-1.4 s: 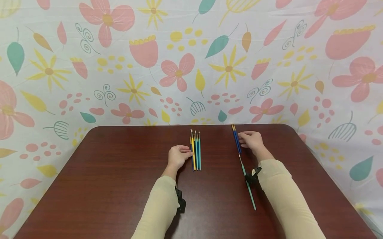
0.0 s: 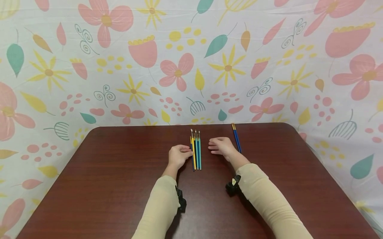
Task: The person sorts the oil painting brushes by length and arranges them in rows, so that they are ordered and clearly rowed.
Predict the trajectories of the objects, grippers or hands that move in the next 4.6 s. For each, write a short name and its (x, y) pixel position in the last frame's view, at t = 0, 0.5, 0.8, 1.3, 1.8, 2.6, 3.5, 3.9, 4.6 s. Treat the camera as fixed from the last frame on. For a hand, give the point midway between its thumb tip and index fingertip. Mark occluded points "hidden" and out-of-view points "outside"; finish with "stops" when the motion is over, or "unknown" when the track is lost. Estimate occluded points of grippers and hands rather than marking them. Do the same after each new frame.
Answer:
long mint-green paintbrush: (200, 151) (200, 151) (200, 151) (199, 151) (200, 151) (201, 151) (215, 150) (221, 151) (232, 153)
right hand: (217, 139) (212, 141) (210, 140) (207, 142) (204, 145) (205, 144) (220, 143) (227, 143) (239, 146)

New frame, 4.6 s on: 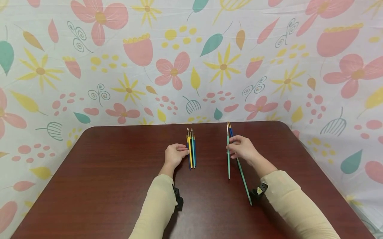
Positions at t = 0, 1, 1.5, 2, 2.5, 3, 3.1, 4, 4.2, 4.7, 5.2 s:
long mint-green paintbrush: (228, 151) (248, 164) (249, 171) (248, 175) (248, 177) (249, 179) (249, 179) (249, 178) (246, 172) stops
right hand: (234, 144) (252, 153) (252, 160) (250, 164) (249, 166) (249, 167) (249, 167) (248, 163) (247, 159) (237, 151) (229, 147)

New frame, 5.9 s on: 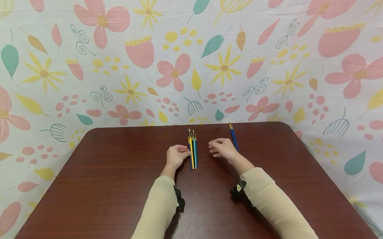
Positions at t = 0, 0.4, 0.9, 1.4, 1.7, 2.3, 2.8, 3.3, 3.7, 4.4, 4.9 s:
short blue paintbrush: (196, 150) (196, 150) (196, 150) (196, 150) (196, 150) (196, 150) (197, 150) (197, 149) (198, 149) (202, 147) (211, 145)
right hand: (216, 142) (210, 141) (205, 142) (205, 142) (204, 142) (201, 146) (200, 146) (201, 145) (202, 144) (208, 141) (216, 139)

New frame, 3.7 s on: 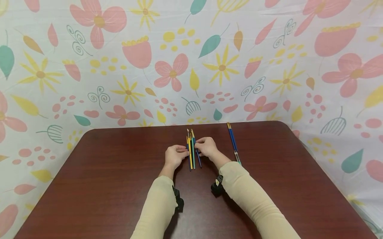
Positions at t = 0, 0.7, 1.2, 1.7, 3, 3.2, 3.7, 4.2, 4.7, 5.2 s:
short blue paintbrush: (197, 149) (201, 147) (209, 145) (217, 143) (233, 136) stops
right hand: (201, 144) (206, 141) (214, 139) (222, 138) (238, 132) (241, 131) stops

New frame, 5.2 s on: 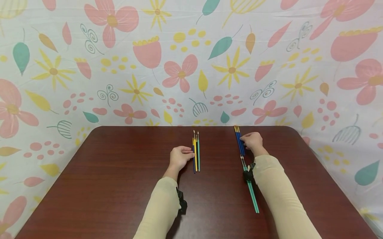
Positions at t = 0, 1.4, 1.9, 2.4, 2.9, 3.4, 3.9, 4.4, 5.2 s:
right hand: (248, 138) (245, 135) (234, 135) (225, 138) (216, 141) (211, 142) (209, 142) (206, 144) (204, 147)

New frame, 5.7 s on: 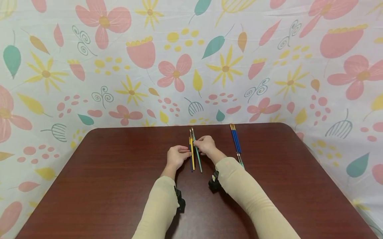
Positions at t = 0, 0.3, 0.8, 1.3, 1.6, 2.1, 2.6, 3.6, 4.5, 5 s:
long mint-green paintbrush: (197, 150) (200, 149) (206, 149) (214, 150) (220, 150) (229, 152) (237, 155) (251, 167) (252, 175) (251, 177)
right hand: (201, 143) (204, 142) (210, 142) (219, 142) (226, 142) (235, 144) (242, 146) (256, 157) (255, 165) (253, 168)

